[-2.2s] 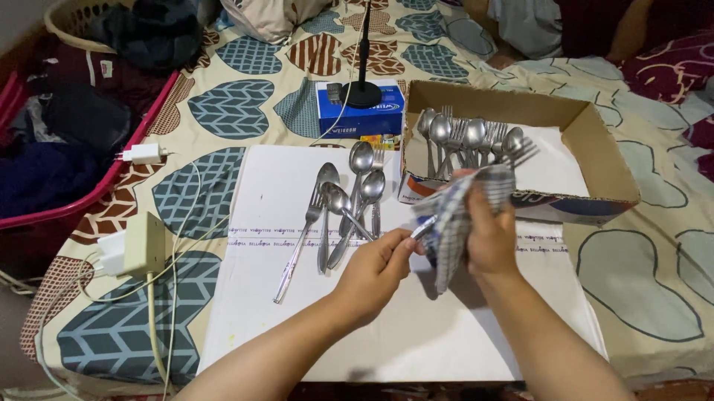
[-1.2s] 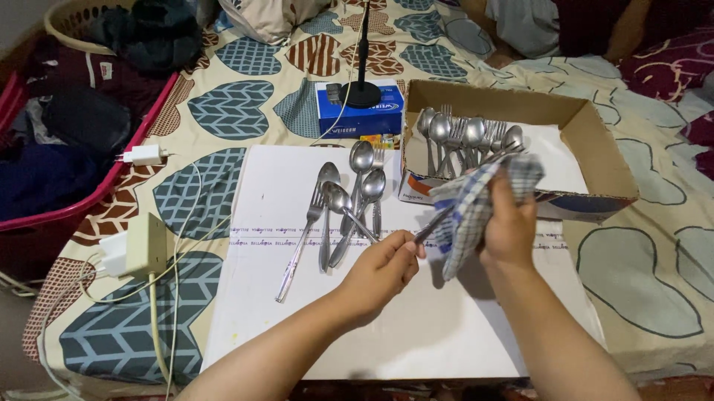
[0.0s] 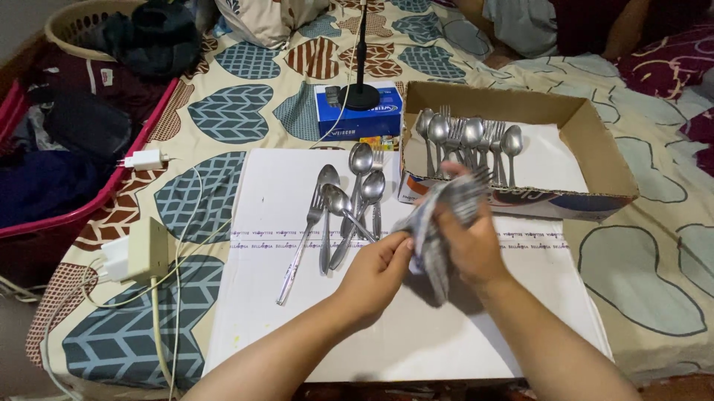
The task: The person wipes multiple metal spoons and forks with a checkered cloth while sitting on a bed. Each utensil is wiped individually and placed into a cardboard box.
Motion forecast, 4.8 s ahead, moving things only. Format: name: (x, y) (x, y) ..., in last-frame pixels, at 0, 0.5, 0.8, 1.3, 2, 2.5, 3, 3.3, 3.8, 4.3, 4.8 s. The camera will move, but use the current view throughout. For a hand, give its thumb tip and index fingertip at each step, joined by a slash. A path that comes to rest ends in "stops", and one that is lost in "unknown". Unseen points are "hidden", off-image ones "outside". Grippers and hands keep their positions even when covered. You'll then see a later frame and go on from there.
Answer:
checkered cloth: (444, 223) (451, 218) (467, 211) (473, 211) (444, 229) (540, 194) (492, 271) (454, 293) stops
metal fork: (444, 200) (448, 210) (445, 219) (444, 219) (445, 206) (446, 196) (402, 164) (407, 181) (403, 167) (551, 84) (511, 152)
left hand: (410, 245)/(420, 260) (409, 246)/(421, 260) (414, 243)/(428, 258) (412, 247)/(427, 260) (404, 252)/(413, 271) (392, 225)/(402, 246) (368, 210)/(385, 231) (380, 218)/(403, 231) (381, 220)/(402, 228) (413, 247)/(423, 225) (413, 252)/(425, 235)
right hand: (433, 207)/(444, 166) (442, 198)/(455, 162) (469, 185)/(491, 150) (477, 185)/(501, 147) (438, 208)/(436, 176) (548, 164)/(571, 146) (476, 241)/(491, 206) (439, 189)/(437, 171) (406, 171)/(406, 165) (550, 88)/(550, 92) (513, 160)/(514, 165)

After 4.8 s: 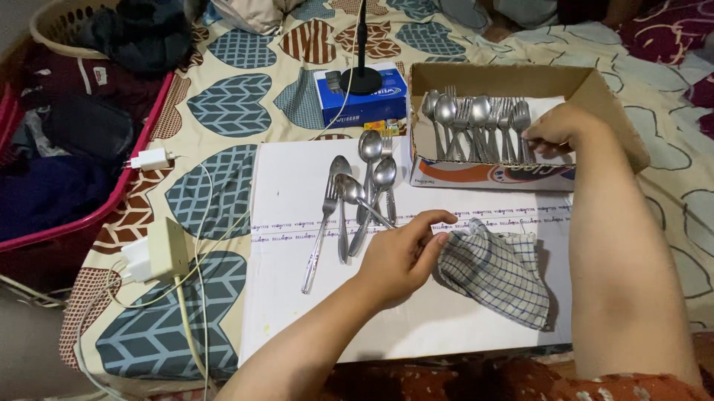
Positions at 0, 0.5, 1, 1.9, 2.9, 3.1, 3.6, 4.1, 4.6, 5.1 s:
checkered cloth: (495, 271) (495, 271) (483, 268) (485, 162) (453, 207) (442, 207) (498, 163) (537, 151) (445, 210) (441, 211)
metal fork: (322, 233) (321, 231) (320, 229) (358, 205) (440, 164) (439, 163) (451, 181) (460, 180) (443, 165) (437, 163)
left hand: (442, 238)/(451, 221) (365, 183)/(367, 170) (332, 228)/(312, 226) (370, 175)/(373, 174) (413, 211)/(426, 224) (407, 213)/(425, 215) (428, 212)/(433, 232) (427, 214)/(430, 234) (411, 216)/(420, 228) (408, 217)/(417, 226)
right hand: (524, 136)/(526, 142) (489, 228)/(480, 203) (445, 256)/(439, 215) (493, 138)/(531, 95) (426, 187)/(438, 150) (417, 189)/(427, 155) (499, 142)/(470, 151) (547, 145)/(528, 133) (435, 182)/(425, 166) (425, 188)/(427, 167)

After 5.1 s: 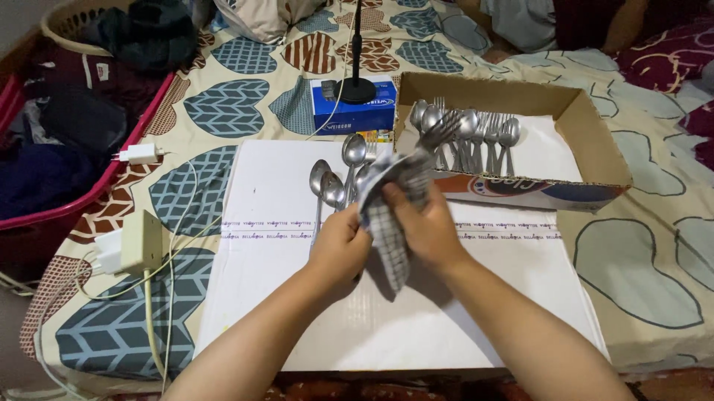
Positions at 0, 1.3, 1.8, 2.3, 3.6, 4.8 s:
checkered cloth: (390, 209) (441, 168) (444, 170) (441, 171) (401, 203) (432, 175)
metal fork: (404, 167) (412, 188) (413, 189) (412, 191) (418, 166) (409, 192)
left hand: (371, 219)/(380, 228) (388, 214)/(394, 234) (388, 216)/(395, 236) (388, 215)/(395, 234) (374, 218)/(387, 231) (386, 216)/(396, 232)
right hand: (387, 190)/(393, 170) (436, 157)/(444, 144) (447, 155)/(453, 145) (447, 164)/(446, 150) (401, 186)/(407, 163) (434, 164)/(440, 148)

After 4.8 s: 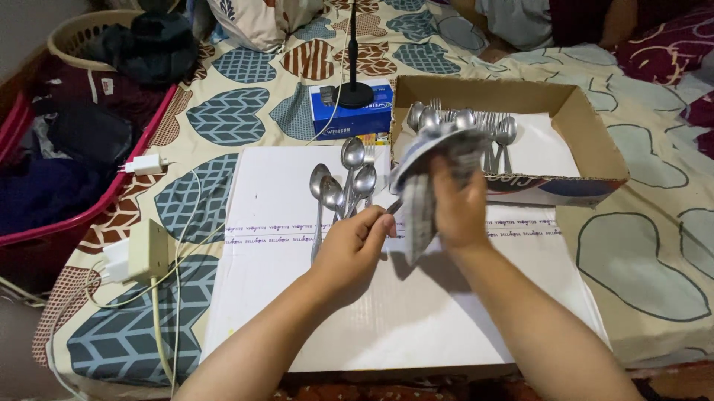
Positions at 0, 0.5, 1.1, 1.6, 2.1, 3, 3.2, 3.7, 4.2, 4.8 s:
checkered cloth: (430, 178) (411, 193) (389, 211) (394, 213) (386, 218) (400, 213) (408, 203) (414, 199) (406, 204) (462, 163)
metal fork: (407, 196) (415, 172) (407, 173) (406, 169) (420, 170) (418, 164) (419, 161) (427, 161) (413, 166) (425, 187)
left hand: (385, 220)/(395, 235) (379, 224)/(389, 237) (367, 229)/(375, 228) (371, 219)/(380, 219) (369, 219)/(381, 217) (371, 219)/(381, 225) (375, 216)/(386, 223) (375, 215)/(384, 228) (376, 213)/(382, 233) (387, 223)/(382, 245)
right hand: (432, 167)/(437, 152) (407, 176)/(412, 160) (398, 177)/(393, 173) (374, 196)/(382, 171) (381, 187)/(378, 191) (391, 175)/(389, 188) (407, 164)/(402, 176) (412, 160)/(411, 181) (413, 166)/(412, 170) (482, 133)/(478, 134)

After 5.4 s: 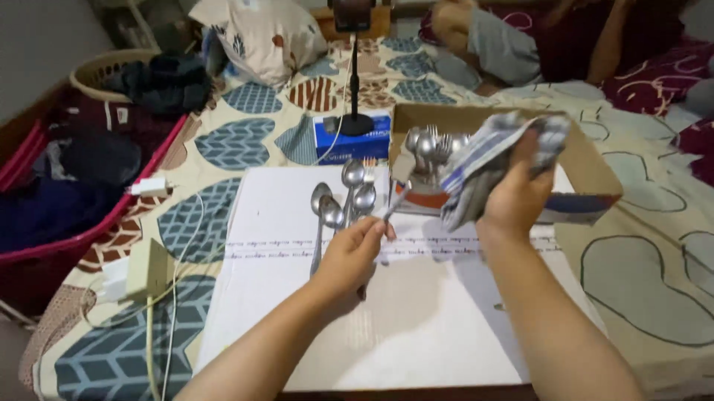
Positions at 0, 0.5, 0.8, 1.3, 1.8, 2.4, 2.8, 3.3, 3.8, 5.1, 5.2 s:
checkered cloth: (493, 162) (408, 211) (417, 199) (407, 204) (407, 207) (392, 219) (429, 194) (440, 188) (416, 203) (422, 201) (453, 182)
metal fork: (398, 197) (417, 189) (403, 207) (403, 201) (405, 194) (400, 188) (432, 186) (419, 195) (425, 185) (416, 199) (420, 202)
left hand: (380, 227)/(394, 239) (384, 230)/(392, 242) (377, 228)/(388, 242) (374, 229)/(382, 243) (375, 226)/(373, 246) (373, 232)/(383, 248) (384, 230)/(393, 253) (378, 229)/(389, 245) (378, 232)/(394, 247) (381, 239)/(390, 258) (387, 242)/(395, 259)
right hand: (530, 129)/(529, 131) (404, 173)/(405, 184) (414, 165)/(419, 171) (409, 170)/(412, 178) (403, 171)/(403, 177) (390, 184)/(395, 192) (434, 146)/(424, 163) (447, 148)/(441, 159) (414, 162)/(416, 171) (426, 163)/(424, 169) (463, 143)/(451, 152)

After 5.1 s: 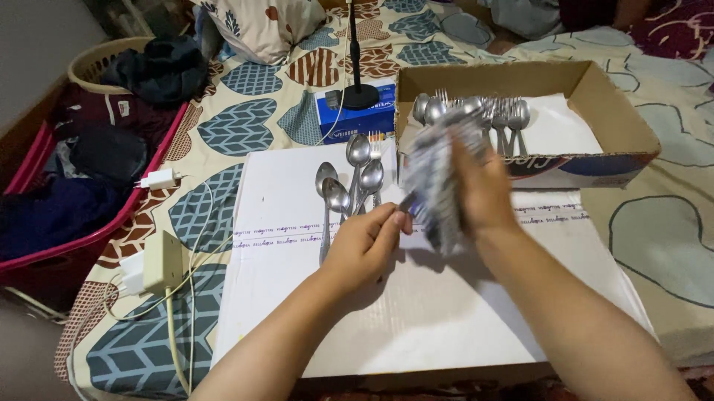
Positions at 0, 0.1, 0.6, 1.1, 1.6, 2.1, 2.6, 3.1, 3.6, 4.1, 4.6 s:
checkered cloth: (437, 180) (472, 156) (451, 173) (403, 207) (401, 207) (451, 171) (479, 148) (443, 176) (401, 209) (400, 210) (435, 182)
metal fork: (431, 178) (436, 182) (431, 184) (430, 156) (436, 156) (442, 174) (441, 176) (430, 182) (430, 159) (430, 158) (429, 182)
left hand: (396, 224)/(407, 244) (402, 227)/(412, 245) (399, 224)/(409, 244) (388, 225)/(393, 246) (390, 223)/(394, 246) (400, 223)/(409, 245) (402, 222)/(407, 245) (397, 225)/(402, 247) (390, 226)/(391, 245) (392, 225)/(392, 247) (398, 223)/(401, 244)
right hand: (440, 137)/(438, 145) (481, 110)/(467, 123) (463, 123)/(450, 140) (394, 165)/(403, 176) (397, 163)/(404, 180) (461, 125)/(454, 140) (496, 103)/(486, 109) (444, 131)/(449, 146) (393, 176)/(402, 181) (396, 173)/(405, 178) (431, 139)/(438, 147)

